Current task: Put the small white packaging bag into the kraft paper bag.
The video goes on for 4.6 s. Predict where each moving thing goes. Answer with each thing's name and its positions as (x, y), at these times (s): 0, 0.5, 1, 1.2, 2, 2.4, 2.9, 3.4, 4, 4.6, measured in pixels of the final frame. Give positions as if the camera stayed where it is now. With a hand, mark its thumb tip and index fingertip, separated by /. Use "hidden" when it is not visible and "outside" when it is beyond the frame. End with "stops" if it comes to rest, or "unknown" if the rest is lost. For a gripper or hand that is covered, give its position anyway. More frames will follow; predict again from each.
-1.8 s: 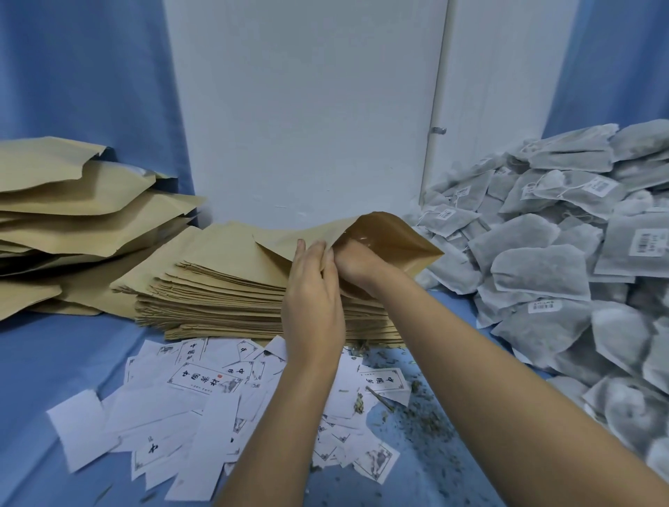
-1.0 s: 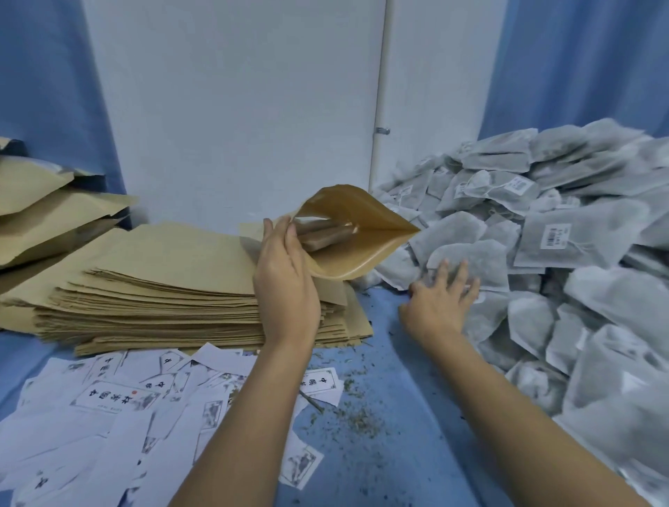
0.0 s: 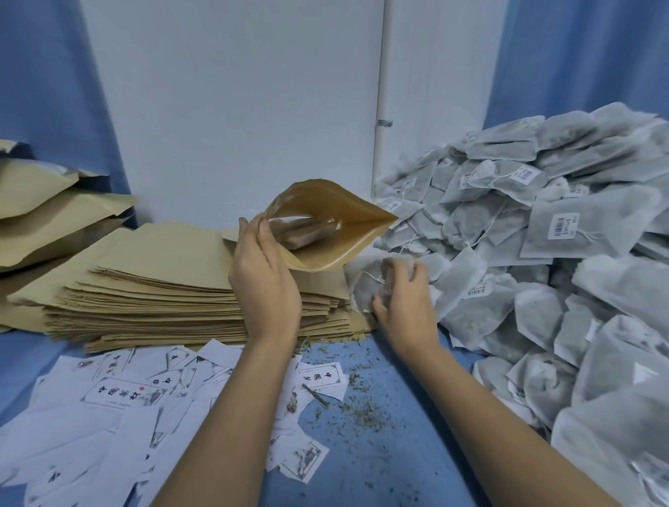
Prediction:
kraft paper bag: (319, 226) (311, 230) (311, 230) (311, 229) (306, 240) (301, 239) (305, 243) (314, 237) stops
bunch of white sachets: (378, 278) (378, 289) (378, 297) (375, 285) (309, 250) hidden hidden hidden hidden hidden
small white sachet: (433, 267) (433, 267) (433, 267) (433, 267) (433, 267) (433, 267) (433, 267) (433, 267) (410, 266) (318, 248)
left hand: (258, 226)/(259, 215) (250, 228)/(256, 220) (253, 229)/(258, 221) (254, 230)/(258, 220) (270, 247)/(275, 234) (271, 246)/(276, 233) (271, 252)/(273, 240) (260, 231)/(271, 229) (255, 232)/(269, 237) (270, 240)/(276, 233)
right hand: (375, 294)/(386, 260) (391, 284)/(404, 280) (378, 285)/(403, 265) (388, 284)/(388, 252) (326, 230)/(324, 239) (302, 233)/(287, 256) (276, 249)/(275, 267) (386, 290)/(407, 275) (389, 289)/(393, 271) (341, 240)/(318, 226)

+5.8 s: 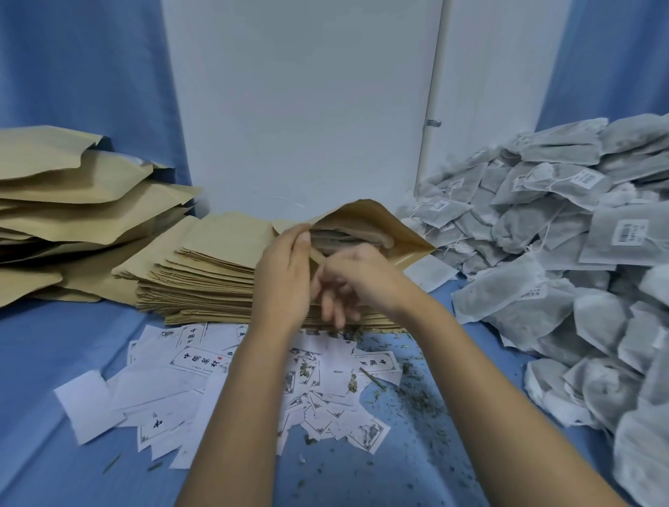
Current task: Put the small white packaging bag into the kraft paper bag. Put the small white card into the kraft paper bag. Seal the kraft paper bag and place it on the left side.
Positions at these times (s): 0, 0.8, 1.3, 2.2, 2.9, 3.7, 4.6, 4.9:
kraft paper bag: (355, 238) (342, 246) (345, 250) (354, 250) (336, 247) (349, 254) (352, 250) (342, 250)
small white printed card: hidden (326, 260) (355, 241) hidden hidden hidden hidden hidden
left hand: (301, 233)/(313, 223) (295, 238)/(303, 224) (294, 238)/(303, 226) (296, 244)/(307, 232) (313, 261)/(314, 269) (334, 276)/(331, 293) (317, 266)/(314, 280) (311, 264)/(313, 271)
right hand: (321, 279)/(311, 301) (345, 240)/(340, 228) (378, 235)/(369, 228) (341, 255)/(336, 289) (328, 255)/(319, 274) (339, 274)/(348, 286) (346, 270)/(347, 282) (336, 267)/(339, 277)

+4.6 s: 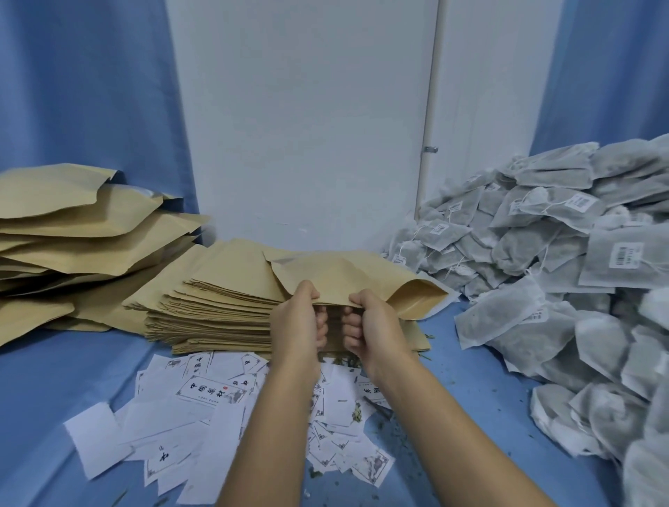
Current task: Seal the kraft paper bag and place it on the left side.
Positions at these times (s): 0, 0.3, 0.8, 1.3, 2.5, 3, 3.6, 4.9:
kraft paper bag: (353, 278) (344, 278) (321, 282) (311, 279) (278, 275) (272, 274) (302, 286) (267, 282)
left hand: (319, 295)/(318, 309) (314, 292)/(316, 300) (315, 297)/(316, 315) (301, 297)/(296, 309) (320, 315)/(321, 327) (328, 310)/(330, 329) (313, 309)/(315, 322) (273, 311)/(262, 295)
right hand: (349, 298)/(349, 310) (338, 296)/(342, 306) (322, 304)/(327, 317) (330, 308)/(336, 316) (324, 316)/(327, 329) (323, 306)/(323, 327) (339, 304)/(343, 323) (323, 311)/(322, 307)

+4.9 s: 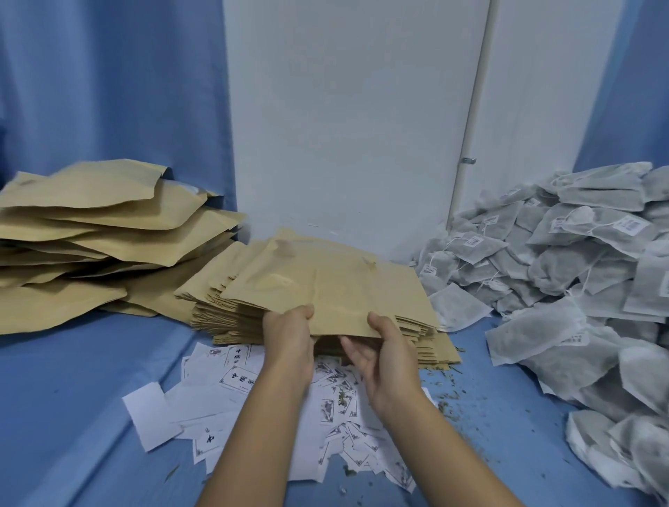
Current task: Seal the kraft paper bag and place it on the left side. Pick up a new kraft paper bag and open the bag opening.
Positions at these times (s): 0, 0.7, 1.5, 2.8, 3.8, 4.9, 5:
kraft paper bag: (311, 284) (108, 138) (99, 165) (99, 165) (186, 200) (88, 166) (89, 167)
kraft paper bag: (406, 295) (406, 295) (406, 295) (345, 282) (362, 290) stops
left hand: (312, 312)/(301, 296) (117, 171)/(122, 163) (113, 214)/(121, 214) (256, 284)/(260, 280) (155, 211)/(163, 189) (88, 193)/(99, 195) (89, 194)/(98, 194)
right hand: (360, 316)/(359, 312) (171, 173)/(176, 172) (168, 212)/(167, 214) (353, 305)/(332, 293) (255, 234)/(256, 243) (170, 203)/(184, 204) (169, 224)/(172, 222)

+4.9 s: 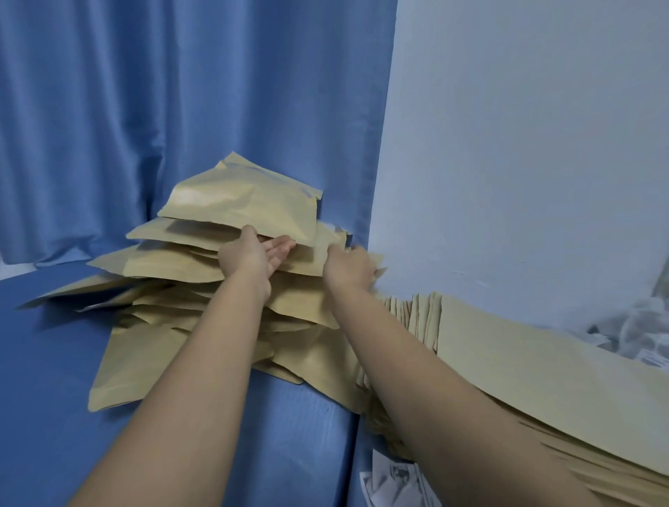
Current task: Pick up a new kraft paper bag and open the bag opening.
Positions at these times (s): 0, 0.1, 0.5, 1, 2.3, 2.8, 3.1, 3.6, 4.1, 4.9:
kraft paper bag: (249, 201) (249, 202) (243, 212) (267, 212) stops
kraft paper bag: (554, 382) (554, 382) (554, 382) (554, 382) (519, 363) (529, 360) (531, 353) (562, 369) (509, 319) (542, 370)
left hand: (255, 236)/(265, 238) (257, 236)/(263, 236) (260, 265)/(260, 255) (456, 343)/(471, 334) (666, 465)/(652, 444) outside outside (597, 445)/(598, 411) (610, 458)/(615, 431) (626, 412)/(644, 387)
right hand: (334, 249)/(341, 248) (330, 274)/(326, 270) (326, 273)/(323, 272) (472, 376)/(487, 370) outside (661, 472)/outside (665, 468)/(665, 454) outside outside outside

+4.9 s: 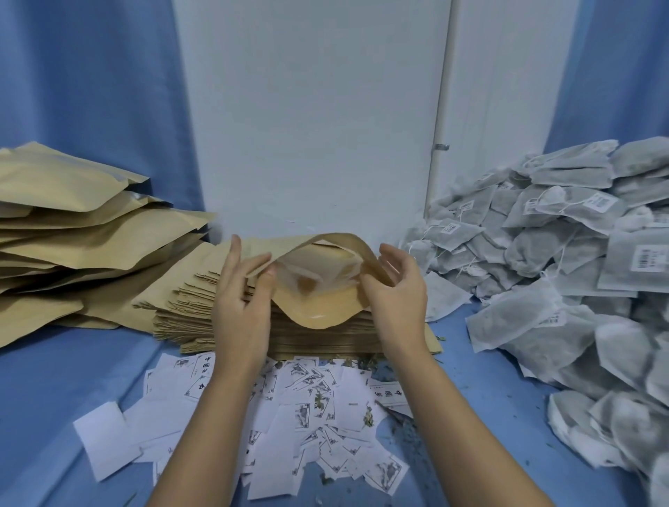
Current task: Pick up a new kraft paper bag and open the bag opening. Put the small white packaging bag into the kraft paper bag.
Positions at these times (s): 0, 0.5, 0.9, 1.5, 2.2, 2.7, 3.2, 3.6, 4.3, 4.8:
kraft paper bag: (319, 277) (321, 277) (346, 271) (408, 272) (402, 272) (404, 271) (397, 266) (385, 254) (368, 248) (353, 268)
pair of white sachets: (517, 319) (517, 319) (517, 319) (519, 316) (511, 315) (534, 310) (520, 306) (483, 321) (444, 285) (397, 299)
left hand: (272, 268)/(277, 250) (268, 278)/(272, 242) (301, 267)/(292, 242) (358, 269)/(354, 254) (350, 269)/(347, 259) (352, 267)/(349, 261) (341, 265)/(341, 263) (328, 260)/(328, 261) (318, 258)/(316, 243) (337, 280)/(338, 269)
right hand: (366, 274)/(379, 241) (388, 251)/(381, 243) (440, 285)/(435, 279) (473, 328)/(513, 317) (471, 326)/(479, 313) (511, 318)/(540, 316) (519, 326)/(516, 339) (485, 321)/(492, 323) (465, 290)/(458, 268) (422, 302)/(401, 294)

